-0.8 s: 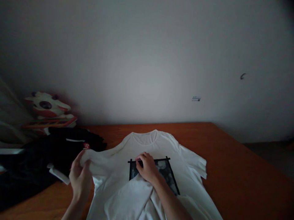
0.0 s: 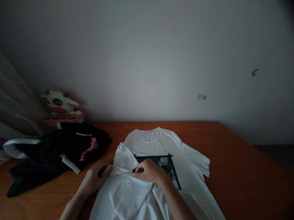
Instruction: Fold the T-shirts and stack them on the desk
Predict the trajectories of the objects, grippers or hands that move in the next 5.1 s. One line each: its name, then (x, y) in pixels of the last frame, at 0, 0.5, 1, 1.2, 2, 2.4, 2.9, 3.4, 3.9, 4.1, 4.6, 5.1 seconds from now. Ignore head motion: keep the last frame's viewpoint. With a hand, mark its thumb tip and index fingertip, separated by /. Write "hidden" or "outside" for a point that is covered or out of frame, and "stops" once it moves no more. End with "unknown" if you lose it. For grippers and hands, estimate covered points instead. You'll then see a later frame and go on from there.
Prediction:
left hand: (112, 169)/(111, 168) (108, 171)/(110, 175) (126, 140)/(123, 137) (129, 140)/(125, 137) (126, 150)/(127, 145) (112, 184)/(121, 180) (125, 160)/(127, 153) (132, 143)/(132, 138) (136, 163)/(136, 151) (135, 163)/(137, 151) (139, 157)/(136, 146) (137, 160)/(138, 150)
right hand: (133, 178)/(137, 180) (134, 164)/(137, 162) (132, 166)/(134, 166) (132, 168)/(134, 167) (137, 157)/(135, 158) (139, 154)/(139, 157) (145, 159)/(144, 156) (136, 164)/(136, 158) (148, 157)/(145, 153) (148, 157)/(144, 153) (146, 157)/(144, 152) (144, 158)/(143, 153)

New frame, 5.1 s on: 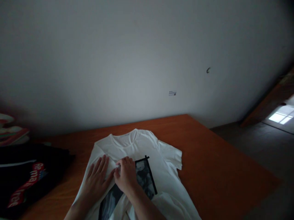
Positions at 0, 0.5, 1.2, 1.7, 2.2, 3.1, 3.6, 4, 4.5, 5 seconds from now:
white printed T-shirt: (130, 182) (129, 187) (123, 199) (126, 197) (129, 190) (133, 178) (129, 186) (127, 189) (121, 180) (121, 180)
left hand: (109, 175)/(111, 162) (110, 173)/(111, 161) (112, 171)/(109, 159) (123, 168)/(124, 160) (140, 149)/(139, 145) unknown
right hand: (117, 171)/(116, 165) (173, 149)/(174, 145) (150, 174)/(150, 155) (166, 176)/(161, 173) (165, 173)/(164, 173) (163, 174)/(164, 173) (161, 180)/(159, 178) (162, 182)/(162, 183) (147, 150)/(143, 142) (137, 147)/(144, 136)

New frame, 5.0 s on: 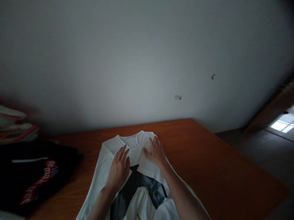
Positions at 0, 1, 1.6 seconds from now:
left hand: (128, 159)/(130, 151) (113, 154)/(115, 147) (118, 162)/(120, 153)
right hand: (144, 148)/(150, 138) (141, 143)/(147, 135) (139, 151)/(140, 145)

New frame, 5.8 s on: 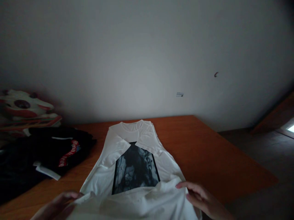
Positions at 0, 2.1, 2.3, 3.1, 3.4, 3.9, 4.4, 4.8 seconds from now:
right hand: (187, 194)/(178, 188) (187, 171)/(188, 177) (173, 148)/(174, 150) (170, 148)/(170, 149) (169, 147)/(170, 147) (165, 142)/(165, 140) (163, 136)/(162, 136) (162, 139)/(163, 139)

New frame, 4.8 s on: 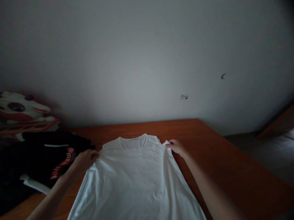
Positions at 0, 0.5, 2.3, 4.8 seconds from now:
white printed T-shirt: (135, 178) (136, 177) (136, 177) (164, 162)
left hand: (99, 155)/(99, 155) (98, 153)/(97, 155) (98, 203)/(102, 183) (115, 168)/(114, 165)
right hand: (167, 145)/(168, 145) (171, 141)/(168, 142) (159, 168)/(158, 158) (156, 161)/(155, 147)

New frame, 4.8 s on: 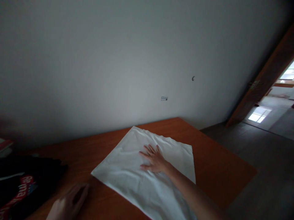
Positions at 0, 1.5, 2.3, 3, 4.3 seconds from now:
white printed T-shirt: (150, 167) (188, 151) (188, 152) (190, 150) (179, 152)
left hand: (92, 190)/(92, 185) (116, 176)/(116, 175) (98, 188)/(97, 187) (104, 189)/(104, 187) (11, 218)/(34, 205)
right hand: (141, 169)/(139, 153) (163, 143)/(162, 142) (170, 148)/(174, 141) (173, 147)/(176, 140) (131, 165)/(133, 174)

